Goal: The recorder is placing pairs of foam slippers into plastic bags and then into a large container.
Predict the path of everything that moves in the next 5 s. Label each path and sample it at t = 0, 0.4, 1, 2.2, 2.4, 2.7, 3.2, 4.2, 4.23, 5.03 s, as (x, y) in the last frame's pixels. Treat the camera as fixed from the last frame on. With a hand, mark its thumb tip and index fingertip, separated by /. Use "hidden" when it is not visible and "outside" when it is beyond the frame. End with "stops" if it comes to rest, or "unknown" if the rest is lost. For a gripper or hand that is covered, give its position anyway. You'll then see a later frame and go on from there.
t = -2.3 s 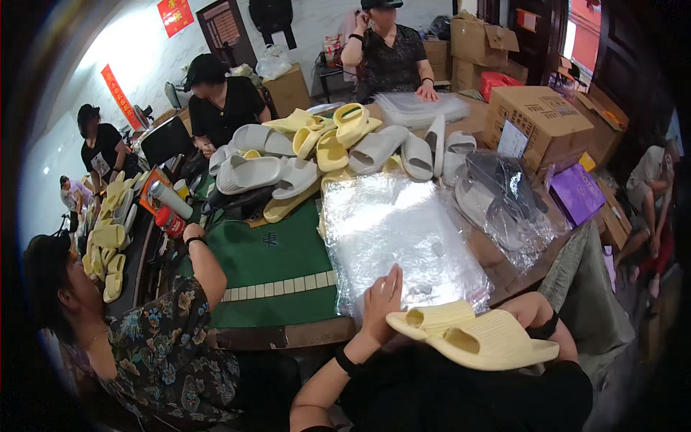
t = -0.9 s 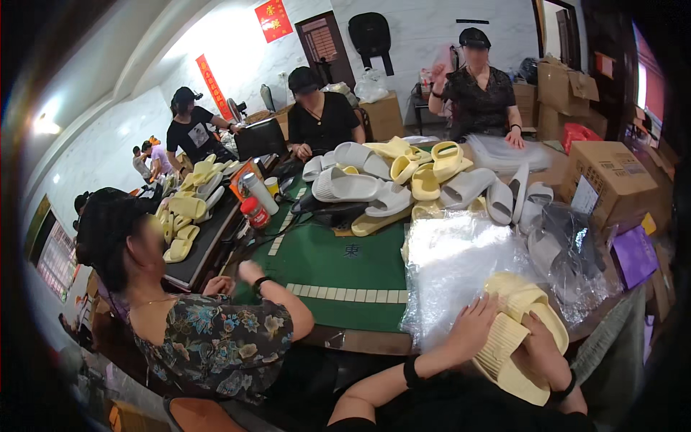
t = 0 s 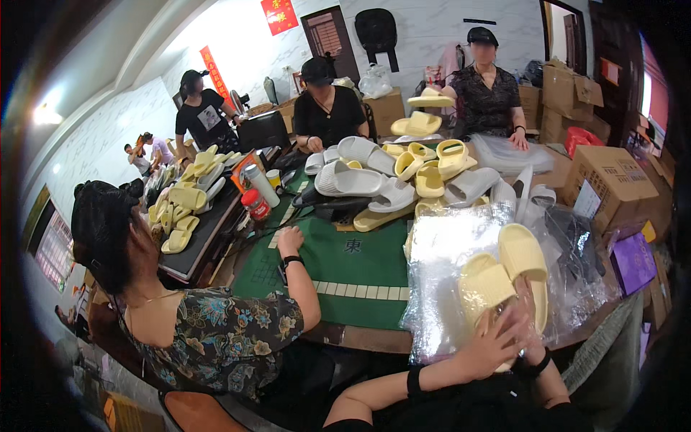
pair of yellow foam slippers: (504, 283) (492, 260) (475, 280) (502, 286) (504, 286) (534, 244) (574, 215) stops
clear plastic bag: (480, 283) (484, 277) (477, 288) (503, 296) (510, 295) (540, 257) (575, 221) (576, 214) stops
left hand: (505, 351)/(532, 333) (508, 365)/(534, 350) (485, 371)/(508, 349) (496, 345)/(499, 337) (493, 365)/(502, 347) (464, 346)/(469, 328) (466, 344)/(470, 333) (444, 278)/(446, 270) (438, 267)/(439, 259) (390, 223)/(383, 210)
right hand: (503, 327)/(509, 307) (496, 322)/(498, 301) (480, 339)/(483, 313) (514, 325)/(493, 325) (510, 326)/(504, 319) (540, 293)/(540, 274) (583, 236)/(577, 231) (475, 331)/(476, 319) stops

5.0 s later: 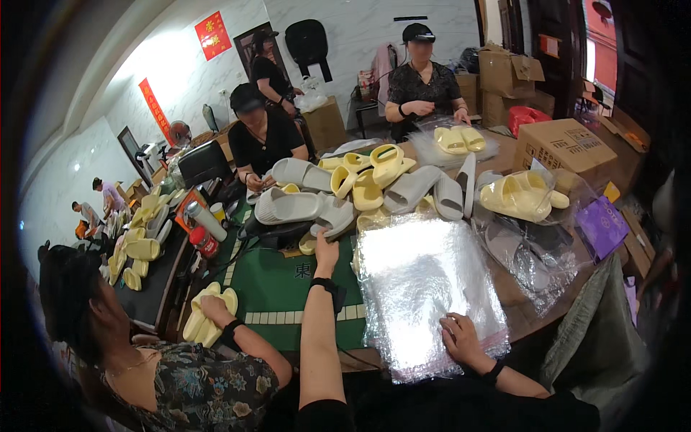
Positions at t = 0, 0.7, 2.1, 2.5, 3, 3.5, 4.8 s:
pair of grey foam slippers: (335, 216) (328, 200) (455, 286) (418, 308) (417, 309) (414, 308) (482, 351)
left hand: (336, 240)/(327, 228) (328, 209)/(319, 208) (394, 282)/(394, 292) (372, 326)/(369, 333) (379, 326)/(378, 317) (386, 328)/(370, 316) (421, 352)/(428, 340)
right hand: (445, 333)/(444, 322) (446, 332)/(444, 322) (441, 334)/(441, 323) (446, 342)/(445, 329) (451, 317)/(447, 289) (424, 309)/(415, 299) (510, 353)/(494, 352)

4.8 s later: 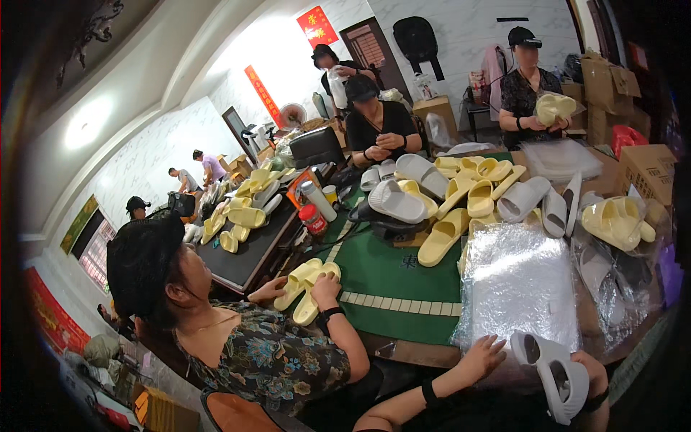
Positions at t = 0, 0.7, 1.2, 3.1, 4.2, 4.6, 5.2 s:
pair of grey foam slippers: (551, 370) (535, 384) (549, 355) (531, 290) stops
clear plastic bag: (518, 297) (520, 294) (526, 309) (524, 306) stops
left hand: (494, 362)/(504, 352) (498, 348)/(507, 336) (521, 334)/(528, 318) (531, 375)/(553, 355) (525, 377)/(541, 354) (505, 408)/(518, 384) outside
right hand: (571, 380)/(558, 376) (556, 389)/(545, 385) (559, 365)/(559, 346) (543, 323)/(556, 299) (534, 344)/(552, 314) (528, 359)/(532, 349) (525, 358)/(531, 350)

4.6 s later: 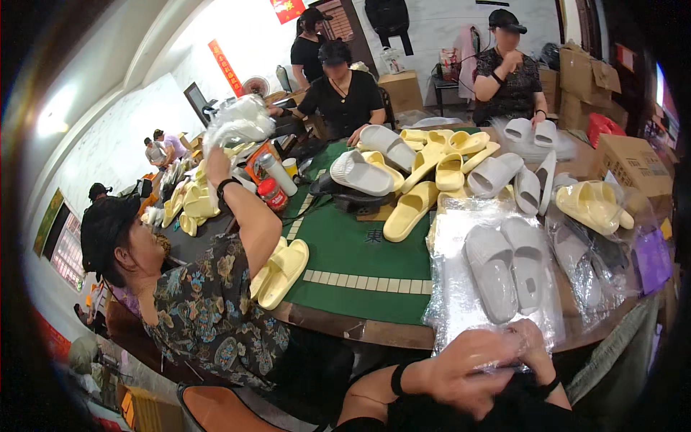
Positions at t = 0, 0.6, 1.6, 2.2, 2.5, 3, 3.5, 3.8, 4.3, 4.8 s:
pair of yellow foam slippers: (592, 206) (592, 206) (592, 206) (592, 206) (592, 206) (592, 206) (592, 206) (592, 206) (597, 192) hidden
pair of grey foam slippers: (507, 267) (507, 267) (513, 280) (519, 307) (596, 283) hidden hidden hidden hidden hidden
clear plastic bag: (502, 283) (501, 283) (517, 291) (539, 321) (619, 315) hidden hidden hidden hidden hidden
bagged pair of black slippers: (605, 251) (605, 251) (605, 251) (605, 251) (605, 251) (605, 251) (605, 251) (604, 245) (601, 235) (632, 331)
large green woven sack: hidden (617, 376) (617, 376) (617, 376) (617, 376) (595, 384) (616, 381) (626, 378) (625, 380) (602, 384)
left hand: (489, 396)/(501, 371) outside (488, 345)/(508, 310) (524, 329)/(536, 325) (568, 379)/(589, 381) (548, 396)/(554, 393) (558, 406)/(559, 404) (562, 396)/(561, 395) (565, 391)/(564, 386) (561, 385)/(561, 384)
right hand: (503, 338)/(506, 328) (499, 337)/(505, 328) (507, 335)/(511, 321) (527, 326)/(557, 288) (618, 344)/(628, 335) unknown

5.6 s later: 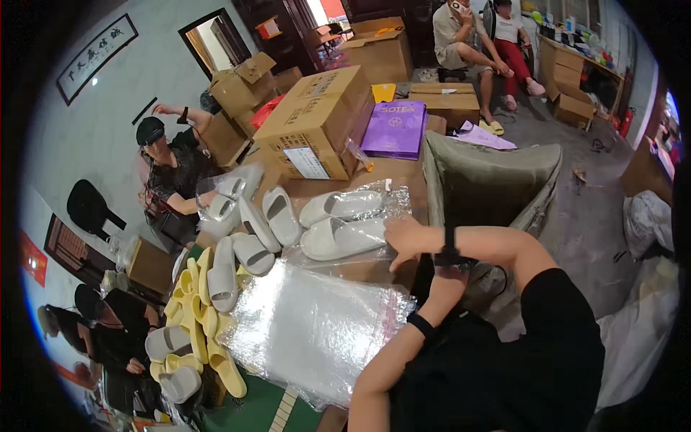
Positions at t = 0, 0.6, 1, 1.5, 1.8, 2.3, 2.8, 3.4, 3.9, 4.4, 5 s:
bagged pair of grey slippers: (345, 224) (491, 215) (495, 196) (480, 228) hidden hidden hidden hidden hidden hidden hidden
pair of yellow foam slippers: hidden hidden hidden hidden (251, 377) (251, 377) (251, 377) (251, 377) (251, 380) (237, 373) (301, 308)
left hand: (461, 275)/(461, 272) (464, 273)/(464, 269) (459, 276)/(463, 272) (455, 274)/(459, 272) (460, 279)/(464, 262) (357, 358)/(327, 348) (338, 367)/(305, 370) (318, 372)/(292, 370) (252, 376)/(233, 389) (230, 383)/(228, 375) (337, 341)/(339, 331)
right hand: (393, 258)/(388, 233) (536, 135)/(526, 136) (548, 147)/(546, 148) (492, 244)/(502, 243) (492, 235)/(505, 231) (366, 281)/(360, 256) (362, 298)/(359, 269) (354, 332)/(333, 317) (359, 365)/(337, 357) (358, 367)/(337, 360) (354, 366)/(339, 359)

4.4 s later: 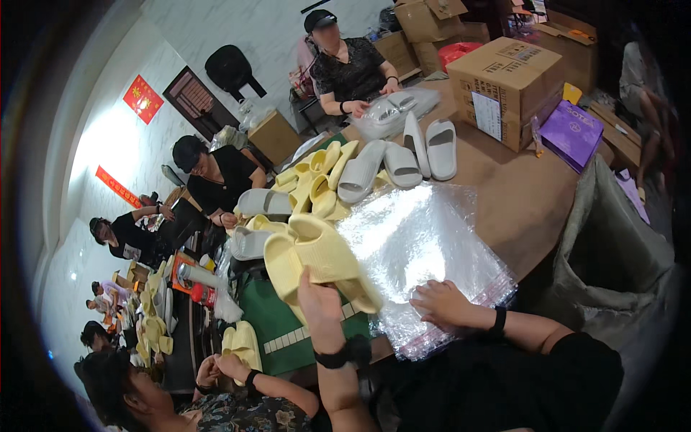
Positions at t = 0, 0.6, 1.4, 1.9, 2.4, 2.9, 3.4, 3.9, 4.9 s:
pair of yellow foam slippers: (315, 265) (415, 239) (425, 232) (481, 284) (460, 334) (467, 300) (451, 278) (427, 239) (434, 258)
clear plastic bag: (426, 265) (426, 265) (426, 265) (426, 265) (416, 257) (414, 238) (421, 242) (427, 259) (421, 268)
left hand: (307, 271)/(308, 262) (432, 286)/(437, 279) (442, 323)/(438, 303) (432, 314)/(421, 293) (410, 318)/(411, 305) (397, 300)/(395, 291) (441, 315)/(443, 294) (477, 329)/(494, 315) (471, 323)/(472, 311)
right hand: (423, 321)/(411, 304) (420, 317)/(412, 303) (412, 244)/(417, 231) (510, 283)/(488, 282) (482, 333)/(462, 330) (460, 298)/(462, 293) (441, 288)/(444, 280) (450, 241)/(446, 223) (456, 318)/(441, 297)

